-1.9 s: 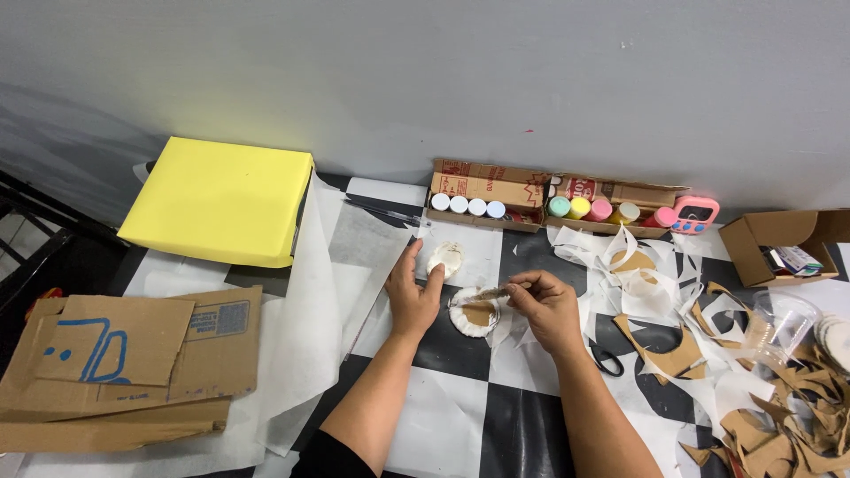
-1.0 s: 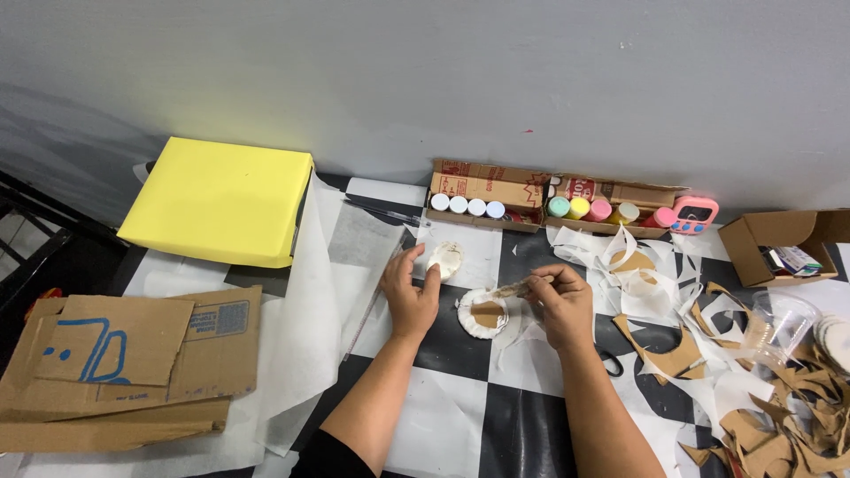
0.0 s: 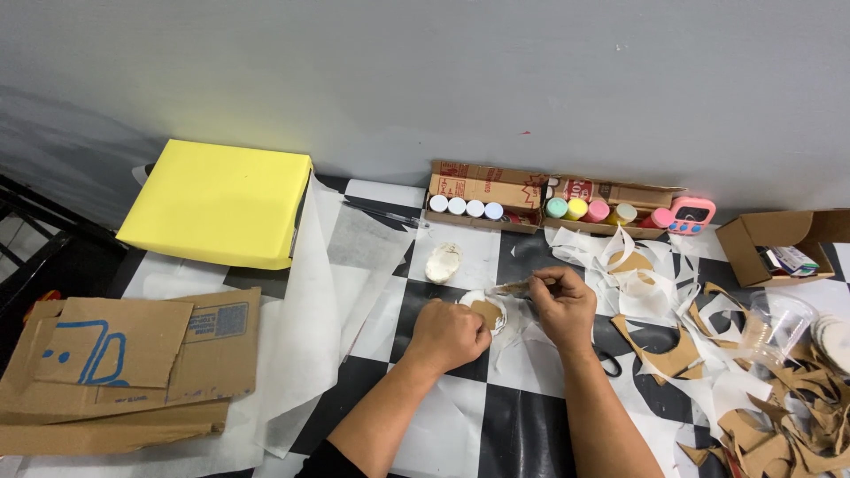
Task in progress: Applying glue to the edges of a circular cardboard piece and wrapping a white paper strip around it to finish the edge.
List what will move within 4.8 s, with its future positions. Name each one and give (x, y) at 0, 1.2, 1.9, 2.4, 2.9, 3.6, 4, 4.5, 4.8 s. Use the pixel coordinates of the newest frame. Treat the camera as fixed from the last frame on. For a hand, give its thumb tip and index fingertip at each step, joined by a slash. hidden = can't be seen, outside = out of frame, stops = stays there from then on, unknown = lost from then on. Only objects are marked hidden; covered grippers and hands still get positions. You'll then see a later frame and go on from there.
wooden glue spreader stick: (514, 285) (474, 255) (461, 288) stops
cardboard disc with white wrapped edge: (483, 313) (484, 316) (484, 316) (484, 316) (489, 316) (558, 292) (550, 286) (538, 300) (540, 306)
round piece of thin white paper: (526, 352) (526, 352) (526, 352) (526, 352) (526, 352) (557, 305) (548, 300) (540, 314) (542, 319)
left hand: (481, 326)/(473, 337) (438, 274)/(448, 278) (448, 283)/(455, 285) (453, 307)/(460, 308) (458, 342)/(448, 322) (545, 333)/(527, 297) (537, 320)/(519, 287) (517, 303)/(524, 294) (520, 308)/(528, 300)
right hand: (534, 279)/(536, 273) (493, 252)/(492, 241) (495, 283)/(495, 281) (550, 276)/(536, 275) (500, 281)/(503, 291) (587, 280)/(588, 284) (578, 279)/(585, 293) (572, 282)/(566, 282) (567, 289)/(554, 283)

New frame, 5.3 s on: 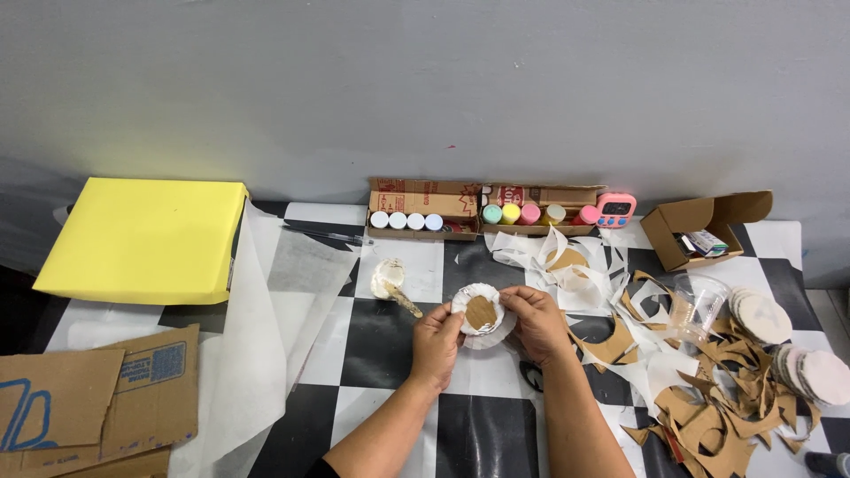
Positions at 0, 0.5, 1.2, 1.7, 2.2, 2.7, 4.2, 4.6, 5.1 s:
cardboard disc with white wrapped edge: (478, 309) (482, 312) (486, 318) (485, 326) (484, 326) (478, 312) stops
left hand: (465, 312)/(472, 303) (468, 319)/(475, 309) (456, 307)/(473, 302) (466, 313)/(464, 301) (469, 319)/(466, 301) (461, 308)/(454, 290) (461, 311)/(457, 295) stops
right hand: (497, 296)/(494, 295) (498, 301)/(496, 300) (493, 312)/(490, 301) (490, 323)/(482, 308) (494, 323)/(485, 308) (512, 295)/(498, 290) (489, 317)/(489, 314) (512, 298)/(498, 295) (499, 308)/(497, 307)

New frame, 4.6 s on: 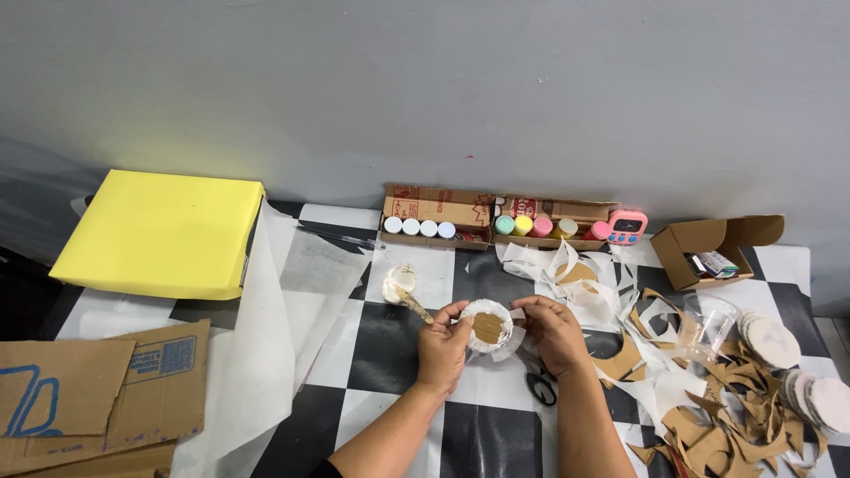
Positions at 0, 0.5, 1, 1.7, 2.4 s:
right hand: (522, 309)/(508, 306) (507, 319)/(506, 317) (508, 323)/(506, 319) (480, 346)/(488, 317) (516, 314)/(507, 315)

